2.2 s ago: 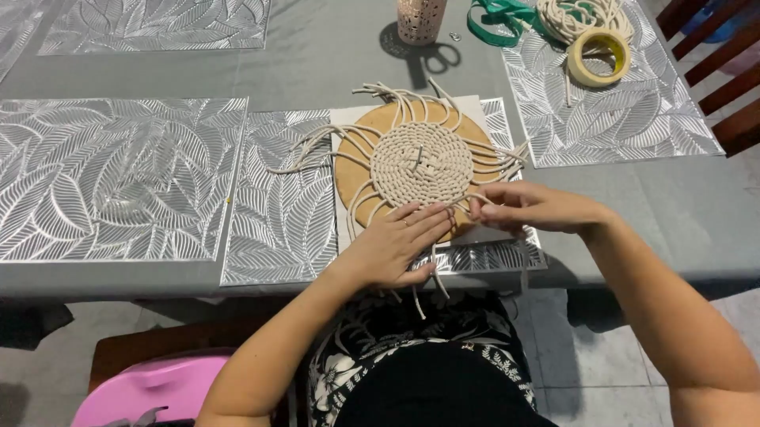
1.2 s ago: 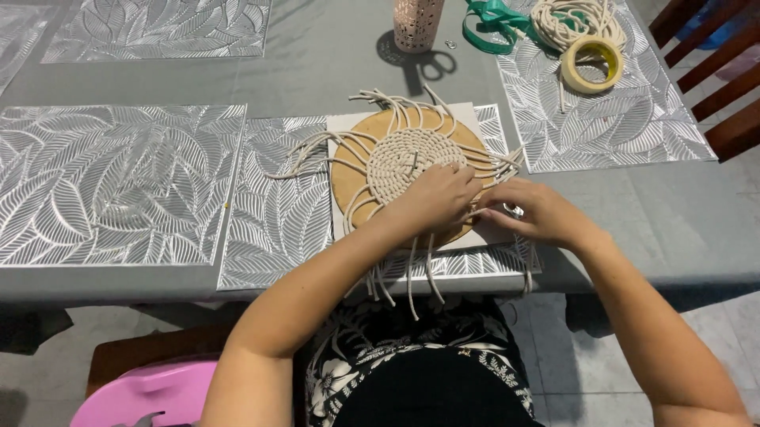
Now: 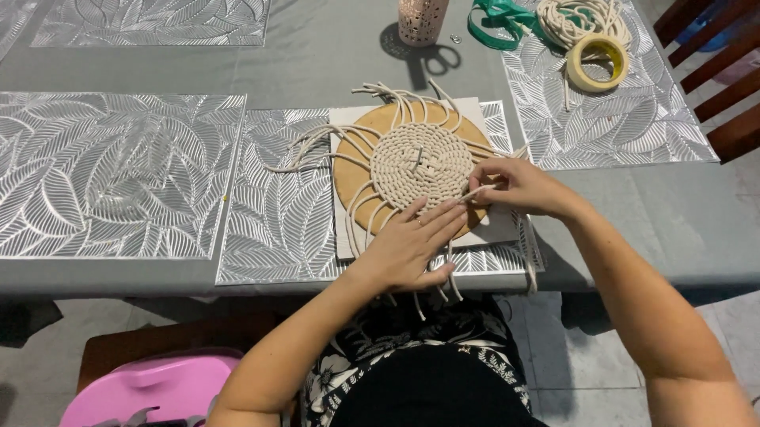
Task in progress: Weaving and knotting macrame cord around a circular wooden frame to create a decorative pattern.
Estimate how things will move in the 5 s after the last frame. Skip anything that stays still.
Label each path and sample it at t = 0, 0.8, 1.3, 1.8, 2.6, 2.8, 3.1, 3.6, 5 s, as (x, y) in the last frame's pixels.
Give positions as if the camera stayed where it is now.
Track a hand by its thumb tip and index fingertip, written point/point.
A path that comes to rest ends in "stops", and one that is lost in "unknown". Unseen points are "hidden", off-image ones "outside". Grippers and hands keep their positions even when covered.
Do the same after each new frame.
long cream working cord: (484, 190) (581, 171) (704, 148) (547, 176) (630, 206) (562, 241) (529, 224) (523, 200) (461, 222)
left hand: (454, 268)/(469, 218) (454, 269)/(464, 216) (444, 275)/(456, 221) (508, 214)/(510, 202) (467, 150)/(464, 174) (493, 171)/(487, 187) (549, 201)/(536, 189) (358, 262)/(343, 238) (388, 221)/(385, 217)
right hand: (471, 202)/(472, 194) (575, 196)/(586, 214) outside (569, 185)/(561, 216) unknown

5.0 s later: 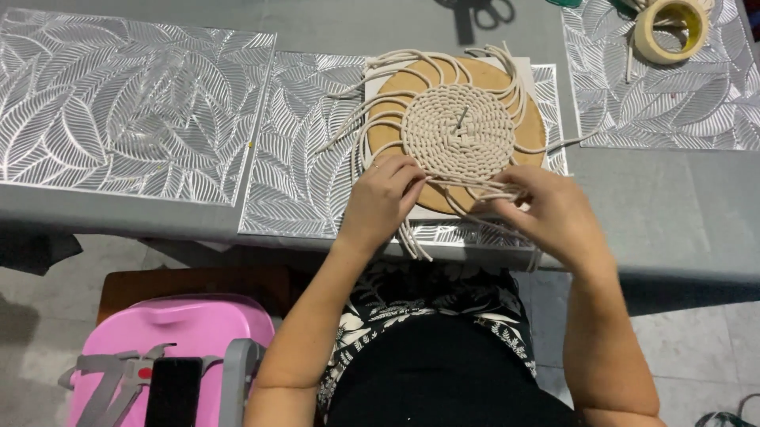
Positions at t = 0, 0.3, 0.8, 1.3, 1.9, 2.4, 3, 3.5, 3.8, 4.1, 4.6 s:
long cream working cord: (499, 192) (559, 225) (469, 201) (466, 186) (471, 185) (472, 200) (481, 202) (480, 201) (484, 192) (489, 197) (481, 193)
left hand: (424, 183)/(422, 178) (421, 184)/(420, 178) (426, 186)/(417, 182) (426, 181)/(416, 178) (426, 180)/(417, 175) (433, 195)/(423, 180) (466, 192)/(466, 182) (460, 200)/(467, 184) (456, 184)/(440, 183) (422, 263)/(430, 248) (445, 212)/(443, 199)
right hand: (488, 203)/(497, 197) (595, 254)/(593, 237) (458, 204)/(466, 189) (458, 191)/(459, 180) (465, 187)/(468, 181) (481, 209)/(472, 208) (477, 213)/(472, 204) (477, 205)/(478, 192) (478, 199)/(484, 177) (479, 201)/(479, 195) (494, 205)/(483, 195)

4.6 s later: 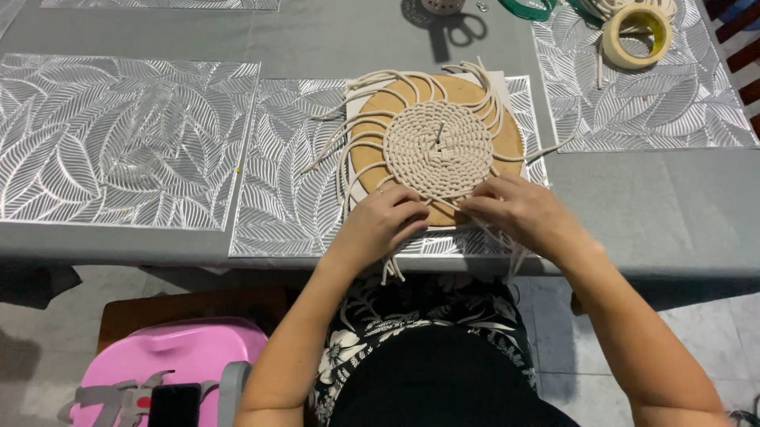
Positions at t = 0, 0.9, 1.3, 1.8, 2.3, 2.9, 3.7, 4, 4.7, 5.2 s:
long cream working cord: (465, 204) (480, 203) (482, 201) (485, 194) (486, 203) (505, 194) (502, 195) (507, 191) (504, 173) (505, 184)
left hand: (429, 225)/(427, 213) (456, 199)/(461, 193) (435, 256)/(447, 253) (448, 303)/(464, 219) (462, 235)/(467, 215) (487, 189)/(488, 186) (472, 210)/(461, 222) (486, 293)/(499, 245) (467, 291)/(488, 227) (467, 291)/(487, 227)
right hand: (476, 215)/(465, 207) (479, 213)/(478, 208) (479, 210)/(482, 195) (474, 197)/(476, 192) (492, 215)/(479, 208) (500, 214)/(497, 204) (501, 205)/(498, 200) (495, 201)/(494, 194) (483, 183)/(485, 180) (508, 192)/(499, 187)

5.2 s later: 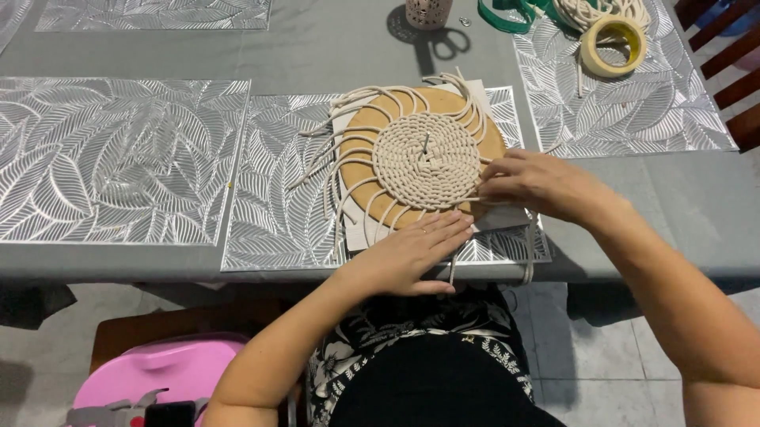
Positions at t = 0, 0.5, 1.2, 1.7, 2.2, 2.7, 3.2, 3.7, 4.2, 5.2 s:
long cream working cord: (489, 190) (500, 186) (503, 186) (496, 179) (493, 184) (490, 180) (498, 178) (534, 149) (527, 196) (527, 196)
left hand: (455, 296)/(473, 232) (483, 185)/(482, 184) (496, 185)/(489, 179) (482, 260)/(492, 243) (476, 294)/(484, 215) (475, 294)/(482, 214) (475, 292)/(476, 210) (476, 291)/(476, 208) (388, 268)/(363, 231) (361, 252)/(332, 212)
right hand: (492, 197)/(484, 193) (503, 196)/(500, 198) (500, 201)/(493, 197) (483, 190)/(484, 175) (479, 195)/(484, 182) (480, 187)/(476, 172) (488, 181)/(492, 182) (516, 144)/(528, 138) (482, 137)/(485, 117) (465, 252)/(512, 186)

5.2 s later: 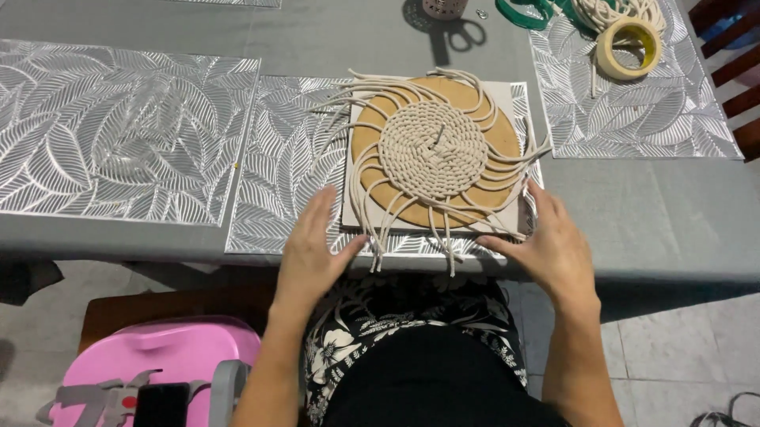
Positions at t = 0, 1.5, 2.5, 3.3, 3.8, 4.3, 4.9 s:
round macrame weave on wooden disc and square base: (433, 151) (434, 123) stops
long cream working cord: (505, 228) (506, 192) (472, 175) (469, 163) (472, 163) (467, 177) (472, 178)
left hand: (372, 240)/(345, 198) (127, 226)/(99, 232) (427, 182)/(418, 174) (415, 173)/(410, 166) (415, 174)/(410, 169) (448, 171)/(440, 169) (449, 171)/(451, 162)
right hand: (478, 245)/(527, 182) (482, 190)/(504, 176) (465, 182)/(468, 169) (452, 164)/(467, 166) (458, 162)/(450, 167) (459, 195)/(455, 185) (458, 194)/(457, 185)

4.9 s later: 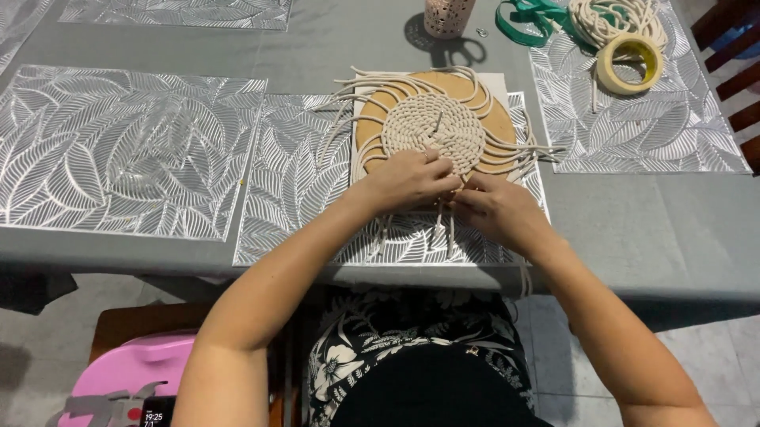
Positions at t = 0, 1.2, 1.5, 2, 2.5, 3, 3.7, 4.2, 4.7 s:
long cream working cord: (470, 195) (463, 190) (466, 185) (480, 184) (479, 188) (477, 187) (470, 182) (473, 175) (495, 179)
left hand: (447, 187)/(449, 178) (408, 214)/(422, 201) (407, 224)/(413, 210) (460, 183)/(458, 181) (451, 177)/(459, 164) (443, 167)/(446, 174) (444, 221)/(446, 201) (452, 215)/(457, 193) (451, 200)/(452, 188)
right hand: (456, 210)/(455, 201) (458, 198)/(454, 192) (482, 188)/(464, 181) (480, 201)/(469, 193) (475, 207)/(465, 197) (466, 192)/(469, 188) (456, 183)/(464, 183) (457, 181)/(465, 176) (488, 175)/(488, 192)

